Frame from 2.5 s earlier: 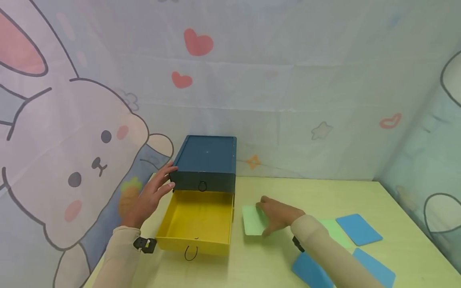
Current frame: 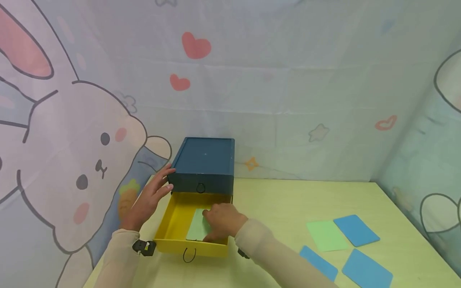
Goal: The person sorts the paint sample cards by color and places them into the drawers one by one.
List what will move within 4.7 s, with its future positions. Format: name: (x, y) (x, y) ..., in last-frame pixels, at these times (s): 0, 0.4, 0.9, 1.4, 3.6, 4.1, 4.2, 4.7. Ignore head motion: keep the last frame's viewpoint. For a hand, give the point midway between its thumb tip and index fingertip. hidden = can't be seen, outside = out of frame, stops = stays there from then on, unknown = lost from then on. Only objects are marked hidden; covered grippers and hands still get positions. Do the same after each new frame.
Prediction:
right hand: (207, 225) (208, 226) (207, 224) (217, 212) unknown

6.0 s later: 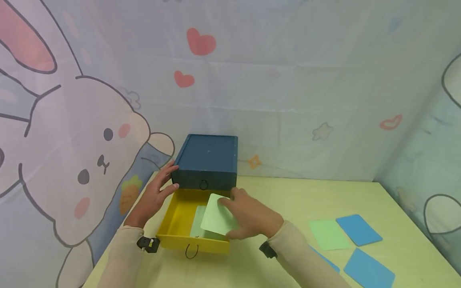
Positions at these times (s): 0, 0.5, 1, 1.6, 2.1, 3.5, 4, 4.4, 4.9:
light green sample card: (220, 215) (204, 216) (203, 223) (203, 223) (212, 218) stops
light green sample card: (330, 235) (330, 235) (330, 235) (330, 235) (330, 235) (325, 229) (326, 230) (322, 222) (297, 210)
right hand: (222, 216) (208, 214) (208, 221) (207, 221) (209, 214) (317, 225) (318, 227) (314, 219) (290, 206)

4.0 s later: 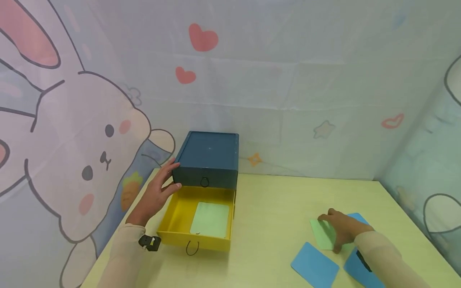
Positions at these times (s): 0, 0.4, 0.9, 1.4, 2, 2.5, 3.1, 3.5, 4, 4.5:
light green sample card: (326, 234) (322, 226) (298, 212) (265, 208) (227, 212) (212, 216) (208, 218) (208, 218) (210, 219) (220, 213)
right hand: (318, 230) (315, 222) (290, 208) (261, 204) (225, 208) (210, 212) (211, 218) (212, 220) (214, 222) (210, 215)

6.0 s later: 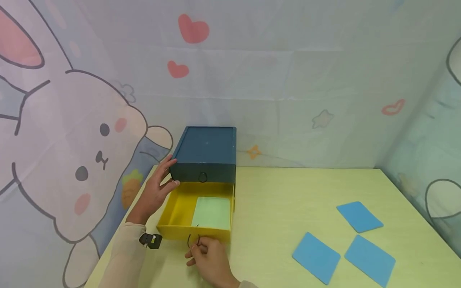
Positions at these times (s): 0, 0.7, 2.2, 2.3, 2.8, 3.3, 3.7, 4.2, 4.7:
yellow drawer with loop handle: (197, 213) (200, 207) (205, 192) stops
right hand: (191, 241) (197, 227) (203, 197) (203, 197) (203, 197) (201, 202) (206, 207) stops

